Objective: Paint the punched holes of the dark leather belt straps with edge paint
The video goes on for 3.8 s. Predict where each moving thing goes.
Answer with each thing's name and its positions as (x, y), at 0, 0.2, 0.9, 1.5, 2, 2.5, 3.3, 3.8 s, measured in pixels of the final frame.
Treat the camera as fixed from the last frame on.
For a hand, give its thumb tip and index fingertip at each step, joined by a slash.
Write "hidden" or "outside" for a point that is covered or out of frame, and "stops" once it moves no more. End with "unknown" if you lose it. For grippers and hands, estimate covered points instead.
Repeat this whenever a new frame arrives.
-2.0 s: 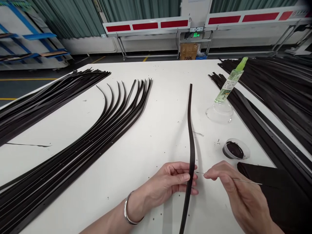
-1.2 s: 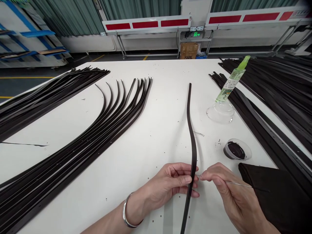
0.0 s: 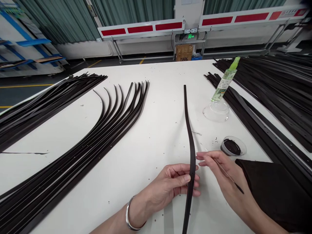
dark leather belt strap: (192, 147) (198, 147) (193, 144) (193, 143) (193, 142) (193, 147) stops
thin metal paint needle: (224, 171) (228, 162) (269, 138) (249, 137) (273, 140) (234, 180) (231, 185) (231, 187)
left hand: (193, 177)/(200, 171) (195, 183)/(202, 179) (190, 175)/(195, 170) unknown
right hand: (207, 161)/(202, 160) (200, 149)/(201, 151) (258, 137)/(243, 142) (240, 138)/(236, 147) (259, 138)/(244, 145) (226, 178)/(213, 181) (215, 182)/(203, 183) (211, 183)/(203, 182)

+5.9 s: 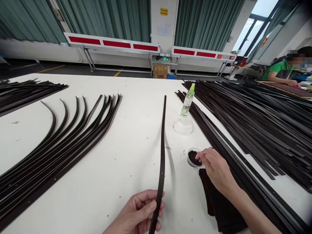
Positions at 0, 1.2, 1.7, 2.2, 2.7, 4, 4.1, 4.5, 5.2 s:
dark leather belt strap: (163, 161) (161, 168) (161, 168) (161, 168) (165, 165) hidden hidden (162, 162) (162, 167)
thin metal paint needle: (206, 152) (191, 204) (191, 209) (193, 207) (192, 186) (206, 152) (205, 152) (213, 163) (195, 206)
left hand: (158, 200)/(161, 196) (159, 207)/(162, 199) (160, 206)/(163, 200) (159, 205)/(164, 199) (160, 212)/(168, 203) unknown
right hand: (202, 155)/(197, 160) (179, 206)/(168, 213) (176, 208)/(164, 214) (181, 205)/(168, 206) (167, 177)/(170, 177) (199, 154)/(197, 161) (201, 154)/(198, 160) (208, 164)/(199, 171) (181, 207)/(170, 214)

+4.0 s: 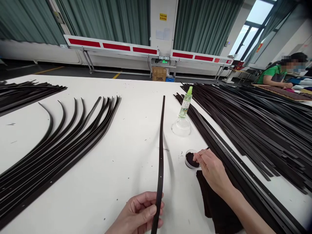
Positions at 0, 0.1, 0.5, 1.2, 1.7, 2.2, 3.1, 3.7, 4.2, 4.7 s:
dark leather belt strap: hidden hidden (160, 164) (159, 169) (160, 170) (159, 170) (159, 169) (161, 161) (161, 161) (160, 167)
thin metal paint needle: (203, 153) (202, 154) (209, 165) (191, 207) (190, 210) (189, 209) (194, 172) (203, 153) (205, 155) (196, 196)
right hand: (196, 156)/(194, 162) (198, 156)/(195, 162) (204, 166)/(196, 173) (178, 208)/(167, 215) (175, 210)/(164, 215) (175, 211)/(163, 218) (180, 164)/(177, 160) (198, 156)/(195, 163) (201, 155)/(197, 162) (190, 196)/(179, 202)

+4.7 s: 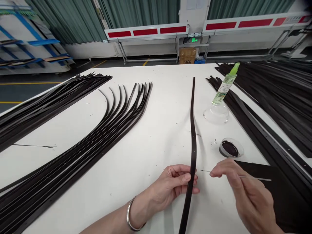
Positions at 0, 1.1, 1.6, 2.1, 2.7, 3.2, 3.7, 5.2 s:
dark leather belt strap: (194, 144) (194, 145) (193, 145) (194, 142) (192, 137) (192, 138) (192, 138) (193, 143)
thin metal paint needle: (237, 175) (229, 190) (239, 183) (230, 155) (243, 141) (263, 142) (243, 141) (227, 182)
left hand: (192, 176)/(194, 174) (193, 176)/(195, 173) (192, 175)/(195, 173) (191, 174)/(194, 172) (190, 169)/(190, 167) (190, 170)/(190, 168) (189, 170)/(189, 167) (192, 173)/(194, 171)
right hand: (228, 174)/(216, 176) (211, 185)/(201, 183) (223, 179)/(208, 175) (220, 154)/(215, 148) (236, 142)/(230, 149) (250, 141)/(237, 146) (234, 141)/(230, 149) (208, 178)/(198, 178)

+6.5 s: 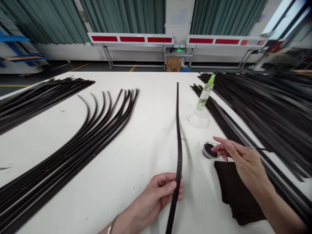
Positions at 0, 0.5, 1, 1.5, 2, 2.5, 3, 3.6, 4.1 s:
thin metal paint needle: (241, 147) (223, 143) (239, 145) (209, 186) (212, 190) (210, 193) (218, 179) (207, 161) (224, 146)
left hand: (178, 182)/(179, 179) (177, 179)/(178, 177) (177, 180)/(178, 178) (177, 185)/(180, 180) (178, 184)/(180, 180) (178, 183)/(180, 179) (177, 182)/(181, 179) (179, 188)/(183, 184) (177, 181)/(179, 178)
right hand: (223, 144)/(214, 141) (217, 145)/(213, 152) (230, 145)/(220, 150) (202, 186)/(190, 190) (198, 189)/(187, 191) (195, 189)/(185, 194) (203, 178)/(192, 174) (194, 152)/(192, 150) (224, 143)/(218, 150)

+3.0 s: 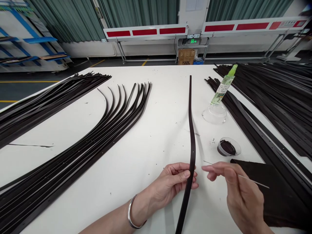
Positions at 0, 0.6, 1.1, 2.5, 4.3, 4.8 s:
thin metal paint needle: (236, 174) (225, 156) (244, 142) (234, 186) hidden hidden
left hand: (191, 173)/(194, 171) (193, 178)/(197, 175) (191, 172)/(192, 170) (194, 180)/(197, 172) unknown
right hand: (219, 172)/(207, 167) (210, 146)/(207, 144) (245, 139)/(236, 147) (221, 183)/(209, 184) (205, 118)/(197, 122) unknown

